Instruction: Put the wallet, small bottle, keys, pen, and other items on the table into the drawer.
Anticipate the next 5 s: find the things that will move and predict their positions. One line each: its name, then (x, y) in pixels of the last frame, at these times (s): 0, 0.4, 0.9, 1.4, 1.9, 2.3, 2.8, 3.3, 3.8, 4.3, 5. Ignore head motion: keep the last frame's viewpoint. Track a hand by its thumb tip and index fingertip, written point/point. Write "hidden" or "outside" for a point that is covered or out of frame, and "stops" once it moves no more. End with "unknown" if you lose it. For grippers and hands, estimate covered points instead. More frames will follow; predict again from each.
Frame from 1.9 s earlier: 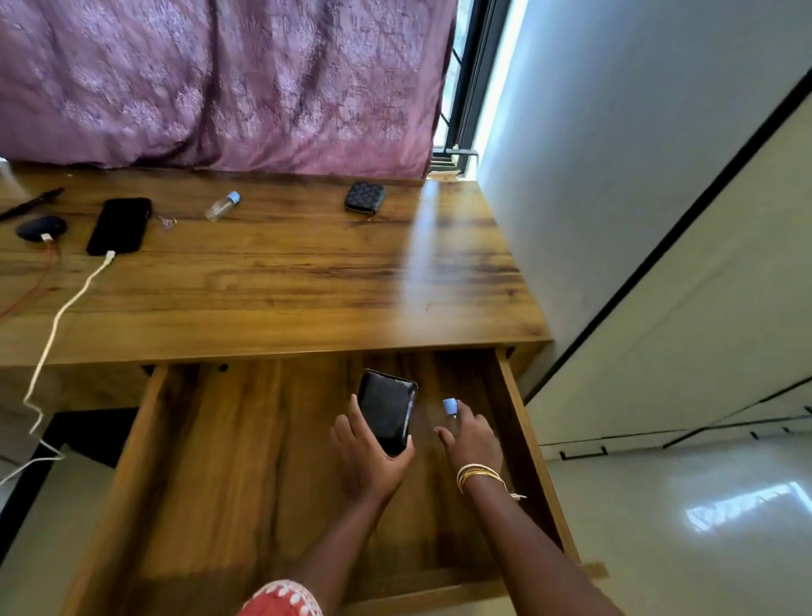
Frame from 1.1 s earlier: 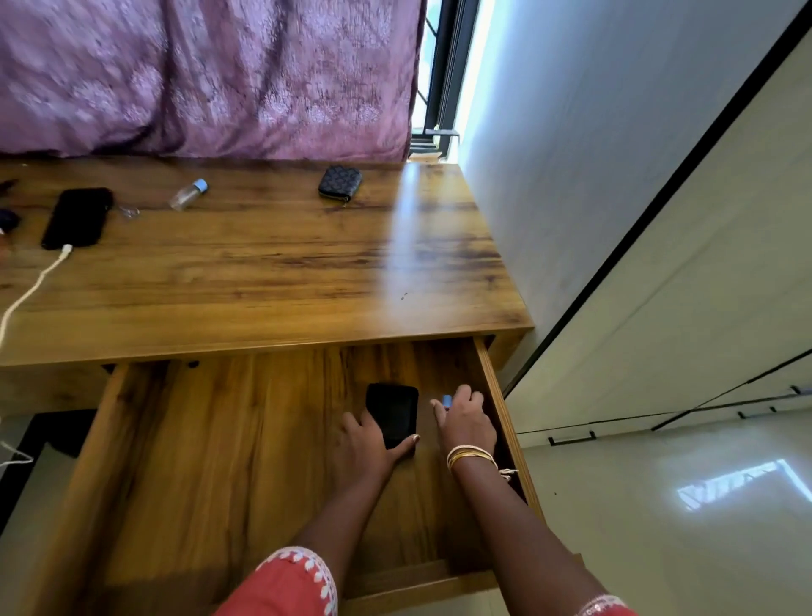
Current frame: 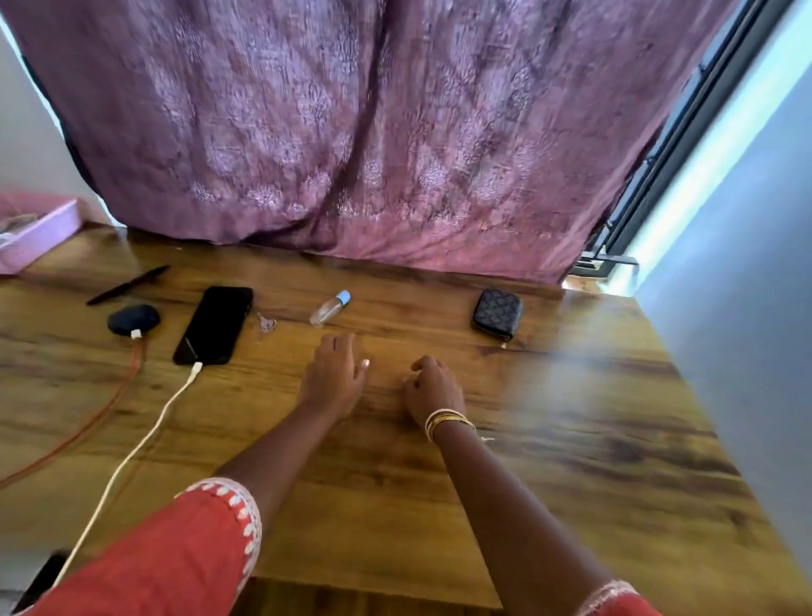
small clear bottle with blue cap: (330, 307) (345, 306) (402, 331) (411, 427) outside outside stops
patterned zip wallet: (497, 312) (497, 312) (494, 311) (480, 408) outside outside outside stops
small silver keys: (265, 325) (265, 325) (265, 325) (265, 325) (265, 325) (265, 325) (265, 325) (265, 325) (265, 325) (262, 335) (159, 323)
left hand: (364, 359)/(351, 335) (350, 328)/(356, 303) (396, 346)/(391, 320) (414, 457)/(400, 425) outside outside outside (74, 478)/(82, 456) (103, 358)/(104, 335) (87, 355)/(85, 338) (55, 340)/(68, 331)
right hand: (409, 378)/(415, 371) (402, 363)/(406, 362) (475, 312)/(516, 325) (460, 444)/(490, 428) outside outside outside (207, 492)/(222, 477) (244, 347)/(254, 329) (260, 335)/(272, 336) (156, 336)/(141, 343)

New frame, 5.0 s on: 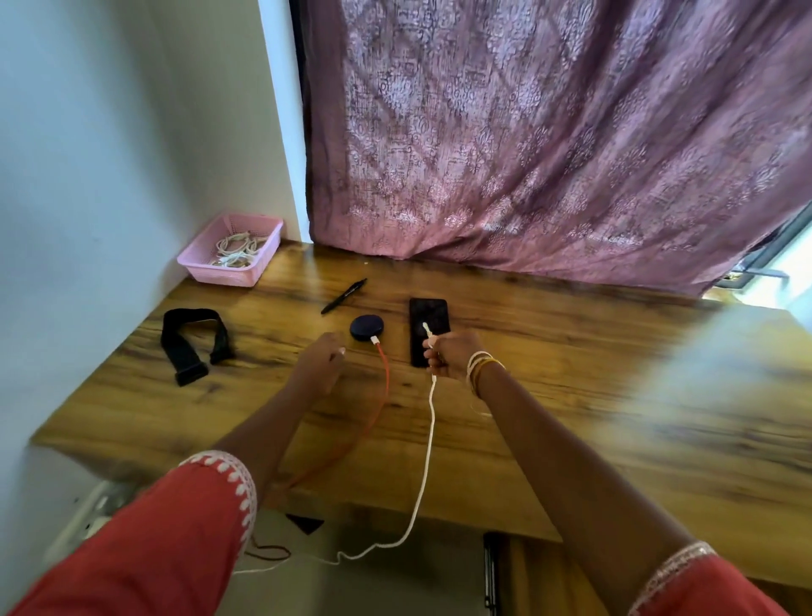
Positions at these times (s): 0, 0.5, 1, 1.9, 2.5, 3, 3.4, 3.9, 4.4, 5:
small clear bottle with blue cap: outside outside outside outside outside (629, 611) (612, 607) (608, 596) outside outside
small silver keys: (428, 333) (380, 317) (404, 305) (662, 612) outside outside outside outside outside outside
black pen: (344, 296) (344, 295) (346, 280) outside outside outside outside outside stops
left hand: (337, 345)/(334, 337) (331, 309)/(323, 307) (334, 291)/(332, 294) outside outside outside outside outside/(557, 606) outside/(574, 605) (576, 585)/(587, 553)
right hand: (428, 344)/(422, 350) (390, 315)/(391, 323) (412, 299)/(413, 302) (665, 614)/(660, 599) outside outside outside outside/(640, 602) outside (669, 590)/(666, 584)

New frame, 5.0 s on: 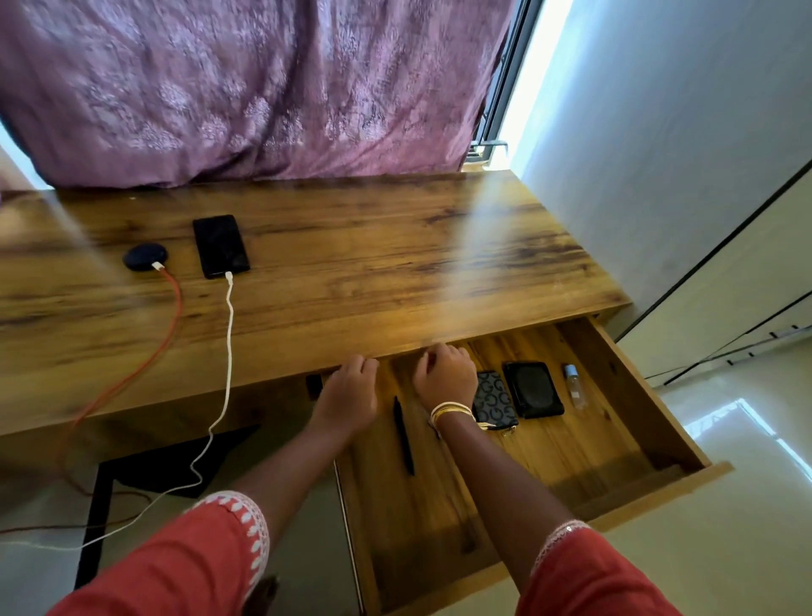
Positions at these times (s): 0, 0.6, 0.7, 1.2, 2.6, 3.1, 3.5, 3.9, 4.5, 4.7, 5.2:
black strap: outside outside outside outside outside (51, 227) (75, 259) (123, 259) (293, 329) (362, 364) (370, 429)
left hand: (364, 381)/(370, 359) (90, 344)/(93, 325) (21, 347)/(29, 330) outside outside (29, 208)/(30, 209) (48, 237)/(87, 237) (99, 249)/(127, 239) (288, 317)/(283, 321) (336, 361)/(328, 360) (344, 416)/(346, 406)
right hand: (420, 355)/(422, 356) (135, 320)/(135, 315) (81, 320)/(84, 323) outside outside outside (66, 201)/(66, 226) (93, 252)/(96, 254) (290, 315)/(282, 315) (360, 364)/(355, 359) (370, 423)/(383, 421)

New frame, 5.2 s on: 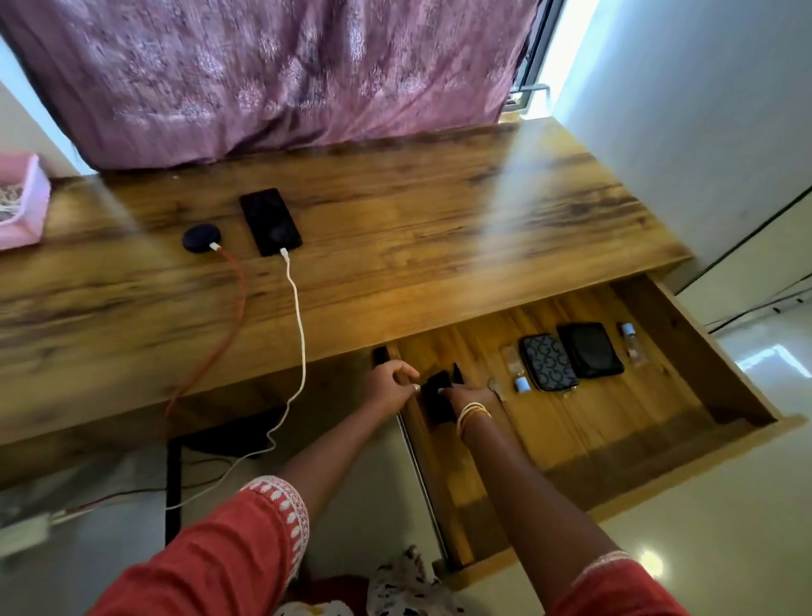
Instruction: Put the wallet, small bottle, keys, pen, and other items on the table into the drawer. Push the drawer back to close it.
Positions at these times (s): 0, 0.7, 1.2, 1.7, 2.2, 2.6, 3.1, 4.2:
wooden drawer: (571, 413) (571, 413) (571, 413) (571, 413) (567, 406) (558, 397) (533, 347) (517, 319)
left hand: (416, 385)/(416, 376) (439, 395)/(437, 382) (582, 440)/(565, 437) (626, 501)/(645, 532) (627, 510)/(617, 501) (616, 490)/(602, 483) (560, 390)/(548, 391) (517, 322)/(515, 323)
right hand: (439, 390)/(449, 388) (506, 427)/(499, 430) (623, 432)/(623, 435) (702, 460)/(676, 456) (709, 480)/(704, 485) (694, 462)/(691, 455) (631, 366)/(638, 370) (582, 283)/(579, 291)

